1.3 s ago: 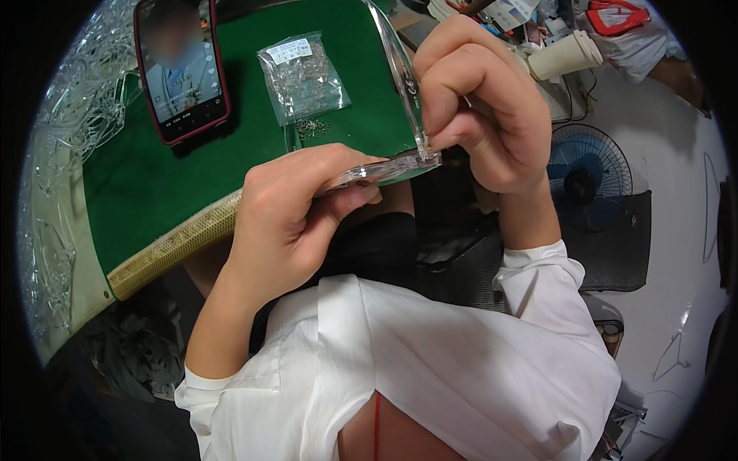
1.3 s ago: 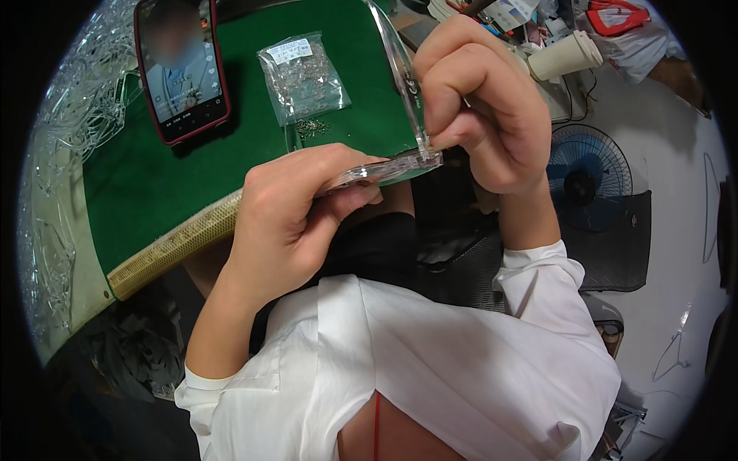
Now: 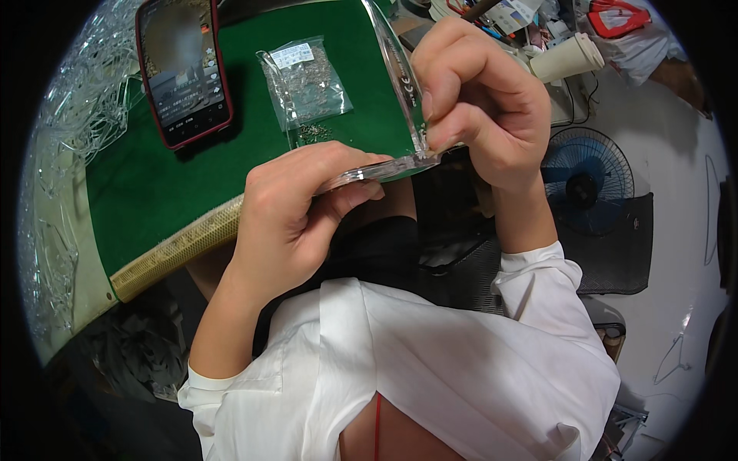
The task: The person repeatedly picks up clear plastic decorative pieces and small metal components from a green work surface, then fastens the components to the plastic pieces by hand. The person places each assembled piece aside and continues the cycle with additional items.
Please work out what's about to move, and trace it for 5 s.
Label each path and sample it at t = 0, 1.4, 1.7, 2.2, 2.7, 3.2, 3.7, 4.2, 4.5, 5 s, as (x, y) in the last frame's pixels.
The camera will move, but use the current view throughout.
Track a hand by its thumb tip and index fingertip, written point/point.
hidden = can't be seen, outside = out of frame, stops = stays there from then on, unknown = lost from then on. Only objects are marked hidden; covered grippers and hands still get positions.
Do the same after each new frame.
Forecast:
clear plastic eyeglass frame: (387, 168) (392, 166) (397, 166) (397, 166) (391, 155) (388, 154) (292, 112) (352, 139) (393, 149) (387, 159)
left hand: (357, 187)/(380, 166) (355, 184)/(374, 165) (364, 190)/(382, 169) (362, 187)/(381, 167) (356, 175)/(376, 157) (347, 176)/(368, 153) (299, 156)/(300, 121) (328, 163)/(346, 138) (367, 170)/(388, 146) (369, 177)/(393, 153)
right hand: (420, 127)/(426, 106) (416, 178)/(420, 128) (416, 176)/(419, 125) (424, 163)/(437, 118) (411, 143)/(422, 115) (418, 108)/(413, 73) (353, 138)/(360, 130) (352, 129)/(363, 122) (451, 112)/(446, 105) (436, 122)/(445, 109)

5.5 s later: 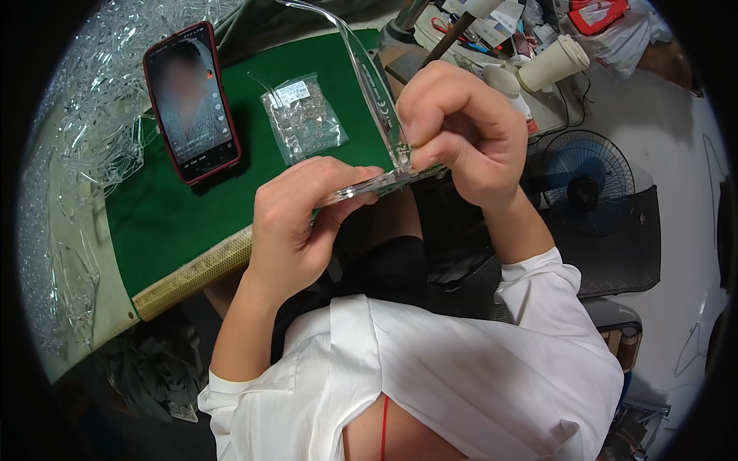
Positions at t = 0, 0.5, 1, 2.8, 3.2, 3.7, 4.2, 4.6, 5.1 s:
clear plastic eyeglass frame: (376, 183) (379, 182) (383, 183) (426, 35) (180, 328) (183, 329) (231, 295) (287, 276) (373, 212)
left hand: (350, 195)/(369, 178) (354, 196)/(369, 180) (356, 192)/(373, 178) (437, 61)/(443, 12) (83, 262)/(55, 222) (200, 328)/(156, 244) (251, 340)/(172, 204) (315, 301)/(239, 162) (409, 230)/(363, 121)
right hand: (406, 150)/(411, 136) (403, 157)/(413, 136) (420, 143)/(425, 124) unknown

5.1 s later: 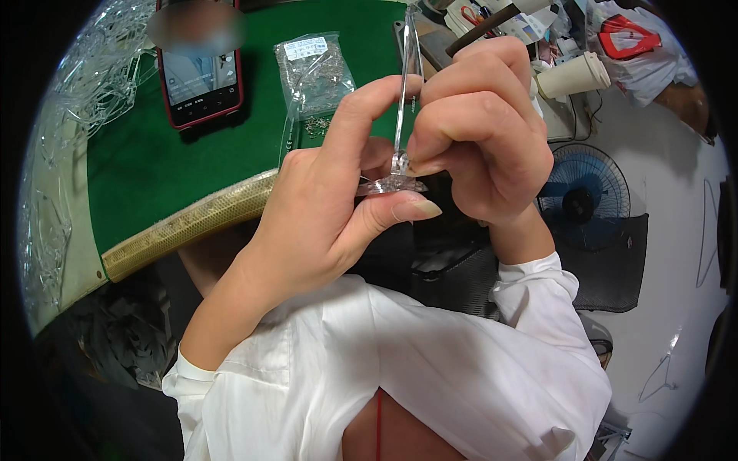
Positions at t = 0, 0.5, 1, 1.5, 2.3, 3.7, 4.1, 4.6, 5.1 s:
clear plastic eyeglass frame: (392, 181) (390, 180) (392, 177) (395, 176) (402, 168) (495, 17) (468, 41) (68, 343) (38, 238)
left hand: (431, 207)/(396, 81) (431, 207)/(386, 79) (430, 201)/(392, 78) (430, 198)/(395, 79) (442, 196)/(377, 62) (511, 38)/(488, 38) (445, 75)/(438, 66) (62, 354)/(66, 335) unknown
right hand: (417, 152)/(422, 138) (401, 163)/(421, 132) (405, 158)/(424, 128) (410, 152)/(424, 129) (417, 143)/(427, 114) unknown

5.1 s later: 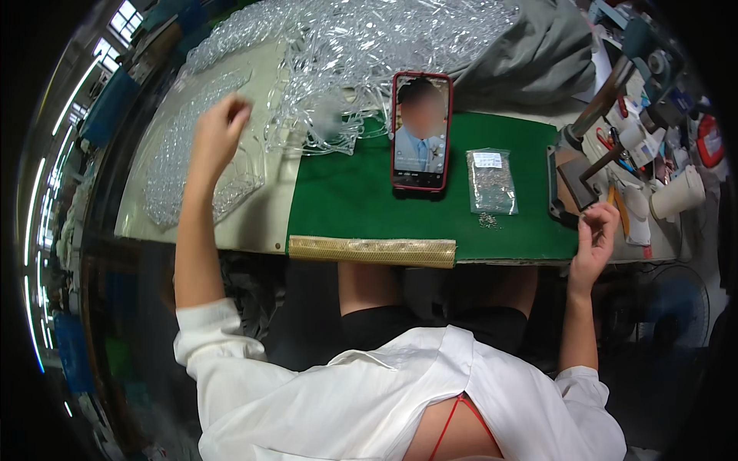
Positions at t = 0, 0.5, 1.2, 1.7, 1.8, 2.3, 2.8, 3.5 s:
clear plastic eyeglass frame: hidden outside (364, 255) (391, 260) (398, 268) (415, 260) (417, 260) (517, 262)
left hand: (248, 119)/(247, 117) outside (382, 282)/(370, 201) (422, 274)/(405, 254) (428, 280)/(409, 266) (420, 268)/(433, 254) (413, 262)/(424, 243) (497, 263)/(512, 258)
right hand: (581, 219)/(586, 214) (552, 235)/(552, 225) (514, 234)/(511, 224) (508, 233)/(506, 228) (508, 234)/(506, 229) (515, 231)/(512, 225) (507, 239)/(507, 237) (556, 246)/(557, 238)

